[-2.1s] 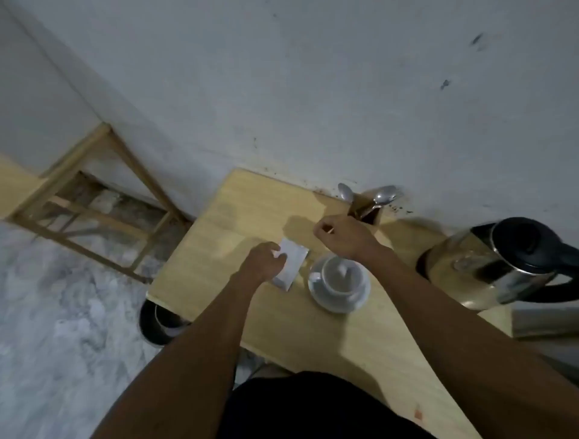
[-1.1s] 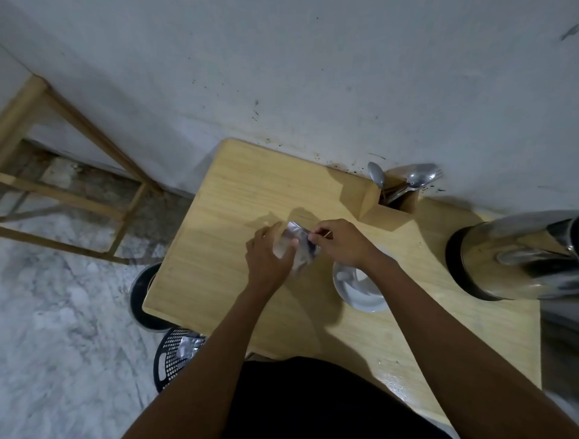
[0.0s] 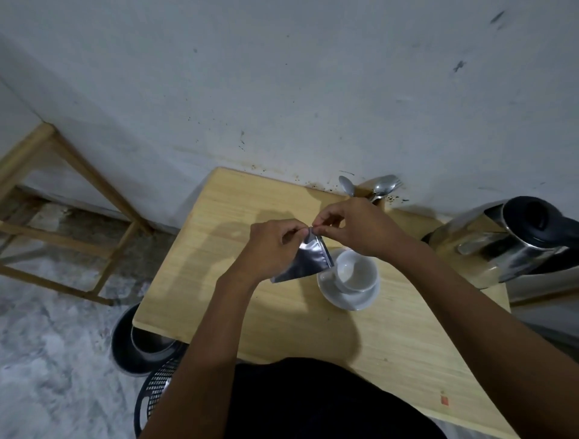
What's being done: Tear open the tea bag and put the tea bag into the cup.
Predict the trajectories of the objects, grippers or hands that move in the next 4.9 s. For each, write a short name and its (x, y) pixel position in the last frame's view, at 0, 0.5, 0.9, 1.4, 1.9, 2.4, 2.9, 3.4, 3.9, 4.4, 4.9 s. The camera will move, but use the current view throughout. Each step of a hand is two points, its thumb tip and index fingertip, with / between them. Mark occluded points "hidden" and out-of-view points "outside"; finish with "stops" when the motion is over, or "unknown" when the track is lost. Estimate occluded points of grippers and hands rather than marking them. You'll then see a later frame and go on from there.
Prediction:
silver foil tea sachet: (305, 256) (308, 253) (304, 251) (306, 248) (297, 247) (298, 241) (310, 241) (280, 234) (268, 243) (301, 246) (362, 264)
narrow foil strip: hidden hidden hidden hidden hidden hidden (326, 237) (359, 217) (287, 270) stops
left hand: (305, 232)/(312, 238) (309, 222)/(315, 229) (302, 211)/(312, 222) (301, 207)/(313, 216) (296, 204)/(309, 218) (299, 210)/(311, 214) (312, 214)/(322, 223) (270, 210)/(284, 215) (260, 224)/(268, 232) (295, 226)/(298, 239) (364, 241)/(353, 255)
right hand: (313, 230)/(313, 229) (312, 223)/(312, 222) (310, 215)/(309, 216) (308, 218)/(311, 215) (308, 205)/(308, 206) (320, 206)/(318, 207) (338, 223)/(333, 222) (379, 214)/(376, 213) (296, 243)/(298, 241) (313, 247)/(312, 250) (347, 298)/(376, 266)

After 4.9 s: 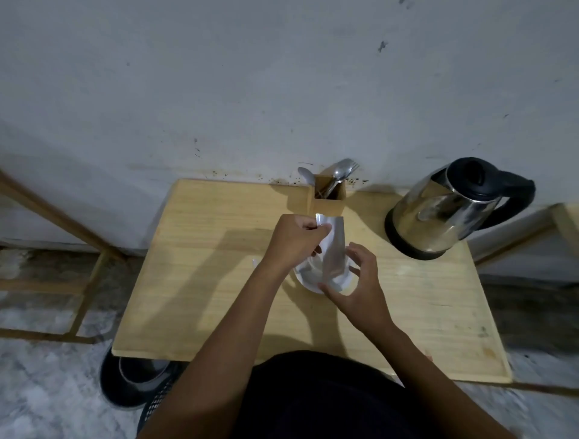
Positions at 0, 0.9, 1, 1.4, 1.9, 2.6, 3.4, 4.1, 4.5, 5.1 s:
silver foil tea sachet: (329, 247) (347, 246) (344, 247) (340, 244) (342, 239) (340, 242) stops
left hand: (327, 225)/(319, 240) (308, 267)/(311, 262) (307, 266)/(312, 262) (305, 268)/(311, 265) (304, 267)/(309, 261) (304, 266)/(308, 260) (305, 264)/(308, 264) (315, 247)/(316, 250) (316, 250)/(316, 253) (318, 248)/(315, 247)
right hand: (321, 282)/(344, 247) (367, 255)/(370, 239) (367, 251)/(365, 240) (359, 243)/(356, 237) (360, 238)/(363, 229) (359, 237)/(359, 235) stops

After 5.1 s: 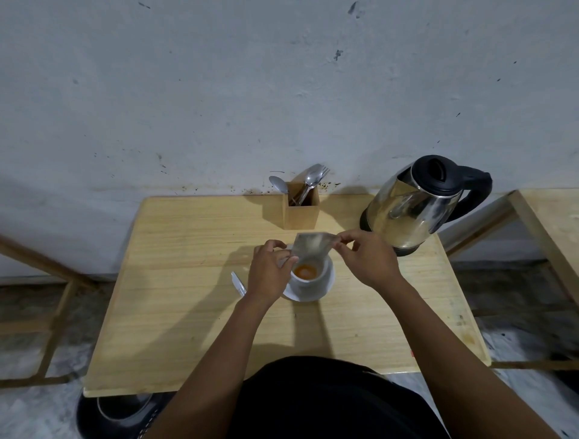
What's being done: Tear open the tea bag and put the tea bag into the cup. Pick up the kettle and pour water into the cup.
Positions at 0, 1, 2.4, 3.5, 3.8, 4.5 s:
silver foil tea sachet: (312, 246) (271, 257) (246, 279) stops
left hand: (295, 256)/(293, 255) (260, 258)/(261, 272) (292, 265)/(290, 267) (286, 268)/(287, 269) (289, 267)/(295, 270) (290, 264)/(294, 266)
right hand: (332, 242)/(331, 243) (309, 273)/(315, 250) (349, 244)/(359, 229) (465, 156)/(466, 190) (461, 161)/(479, 188) (470, 157)/(488, 181)

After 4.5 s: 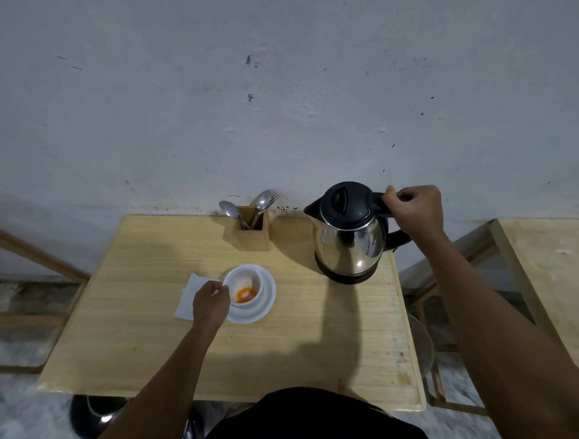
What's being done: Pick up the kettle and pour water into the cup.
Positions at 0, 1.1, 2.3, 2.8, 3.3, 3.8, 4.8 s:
steel electric kettle with black handle: (349, 232) (301, 271) (309, 277) (312, 276) (315, 276) (316, 278) (307, 269)
right hand: (387, 191)/(405, 216) (264, 235)/(313, 232) (265, 248)/(301, 236) (266, 244)/(303, 233) (269, 246)/(306, 234) (271, 248)/(308, 237) (292, 231)/(322, 234)

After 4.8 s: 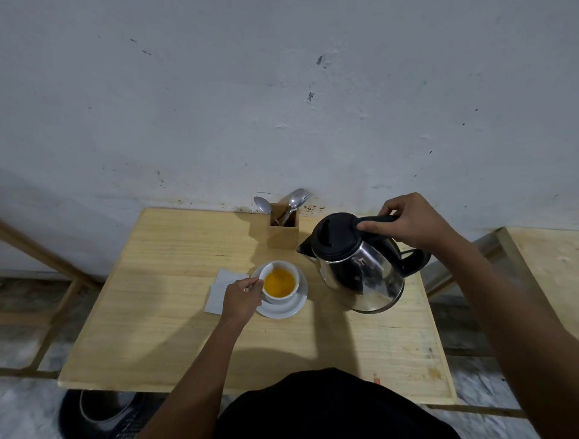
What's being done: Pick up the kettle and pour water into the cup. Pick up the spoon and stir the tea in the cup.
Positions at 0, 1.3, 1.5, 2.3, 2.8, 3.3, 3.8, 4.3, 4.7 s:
steel electric kettle with black handle: (356, 262) (377, 230) (377, 233) (378, 234) (378, 234) (390, 232) stops
metal spoon: (269, 211) (269, 211) (269, 211) (269, 211) (269, 211) (269, 211) (269, 211) (270, 207) (302, 184)
left hand: (261, 280)/(262, 281) (260, 282)/(271, 288) (261, 280)/(272, 286) (262, 280)/(270, 285) (263, 282)/(271, 288) (264, 282)/(271, 287) (263, 278)/(264, 282) stops
right hand: (358, 223)/(379, 229) (427, 188)/(429, 205) (428, 192)/(435, 209) (445, 187)/(440, 217) (444, 196)/(434, 202) (366, 202)/(367, 190) (280, 214)/(283, 218) (271, 205)/(278, 216) (297, 184)/(300, 191)

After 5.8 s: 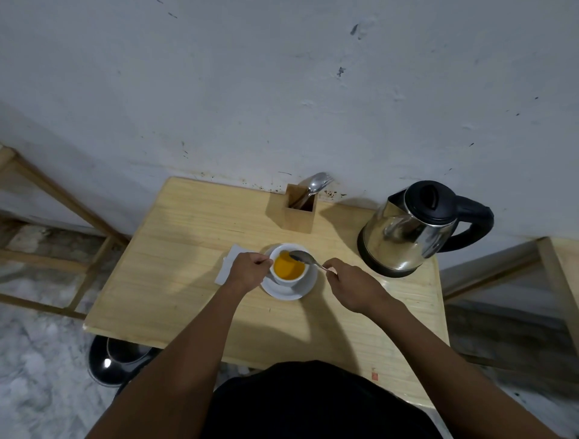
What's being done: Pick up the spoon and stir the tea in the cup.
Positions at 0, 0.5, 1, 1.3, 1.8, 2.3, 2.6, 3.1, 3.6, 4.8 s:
metal spoon: (318, 264) (301, 271) (301, 258) (290, 256) (291, 267) (294, 264) (289, 252) (301, 261) (310, 262) (319, 259)
right hand: (328, 269)/(325, 266) (311, 265)/(312, 275) (311, 249)/(310, 247) (299, 251)/(302, 252) (298, 257)/(301, 252) (301, 254)/(303, 248) (301, 244)/(301, 245) (311, 260)/(308, 264) (325, 276)/(319, 266) (333, 276)/(329, 267)

